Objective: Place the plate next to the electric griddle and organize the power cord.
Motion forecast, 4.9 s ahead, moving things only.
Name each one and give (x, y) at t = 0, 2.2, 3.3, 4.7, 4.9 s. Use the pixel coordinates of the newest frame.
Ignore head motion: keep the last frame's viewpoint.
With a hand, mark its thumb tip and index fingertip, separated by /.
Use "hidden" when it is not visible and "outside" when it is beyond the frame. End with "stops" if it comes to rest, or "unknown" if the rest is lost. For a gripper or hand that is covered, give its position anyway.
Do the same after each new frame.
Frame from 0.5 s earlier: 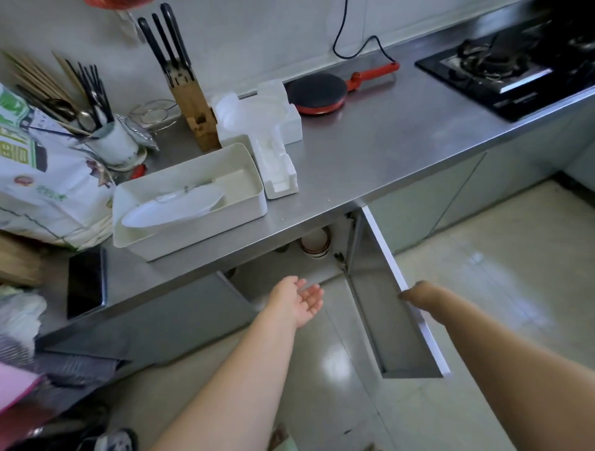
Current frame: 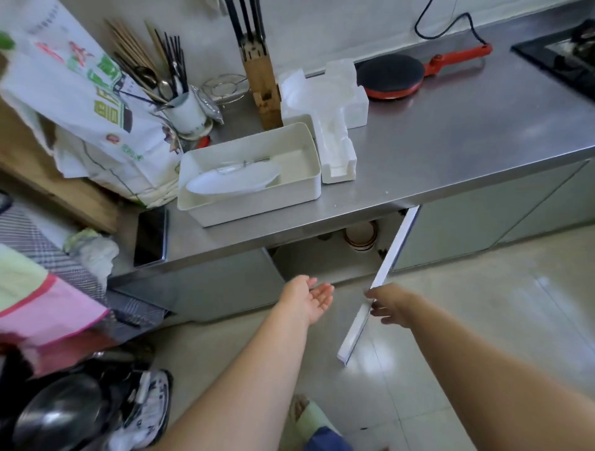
grey-green cabinet door: (379, 284) (266, 251) (266, 251) hidden hidden
white round plate: (233, 179) (235, 181) (294, 130) (480, 84) (472, 89)
small metal whisk: (242, 165) (236, 162) (351, 84) (513, 68) (504, 76)
left hand: (310, 280)/(320, 280) (197, 194)/(197, 195) (235, 144)/(227, 160) (450, 93)/(441, 93) (446, 96)/(434, 96)
right hand: (363, 294)/(368, 299) (256, 159)/(247, 156) (355, 103)/(355, 101) (519, 77)/(528, 74) (514, 80)/(512, 86)

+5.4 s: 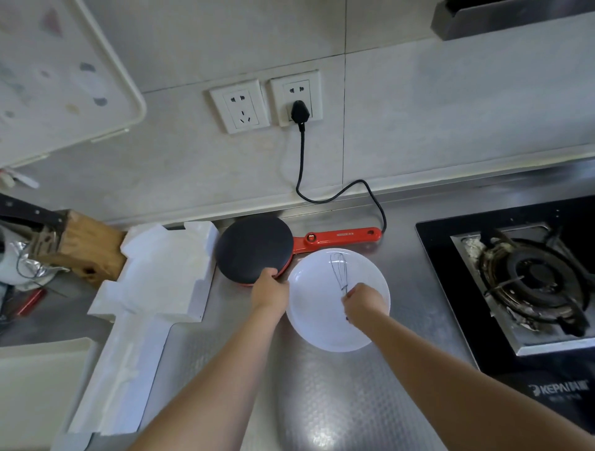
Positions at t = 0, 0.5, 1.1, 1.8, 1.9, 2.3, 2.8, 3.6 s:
black power cord: (323, 201) (323, 201) (317, 202) (298, 222) (300, 224) (289, 212) (302, 220) (301, 214)
red and black electric griddle: (270, 247) (270, 247) (270, 247) (270, 247) (270, 247) (270, 247) (270, 247) (258, 244)
left hand: (284, 281)/(274, 267) (300, 242)/(294, 235) (313, 209)/(313, 209) (293, 215)/(291, 221) (292, 217)/(290, 221) (288, 215)/(277, 219) (295, 216)/(274, 214) (325, 246)/(311, 219)
right hand: (347, 296)/(349, 300) (339, 274)/(350, 279) (363, 198)/(345, 182) (328, 220)/(318, 208) (325, 224)/(316, 212) (329, 218)/(325, 204) (348, 219)/(341, 206) (339, 235)/(337, 226)

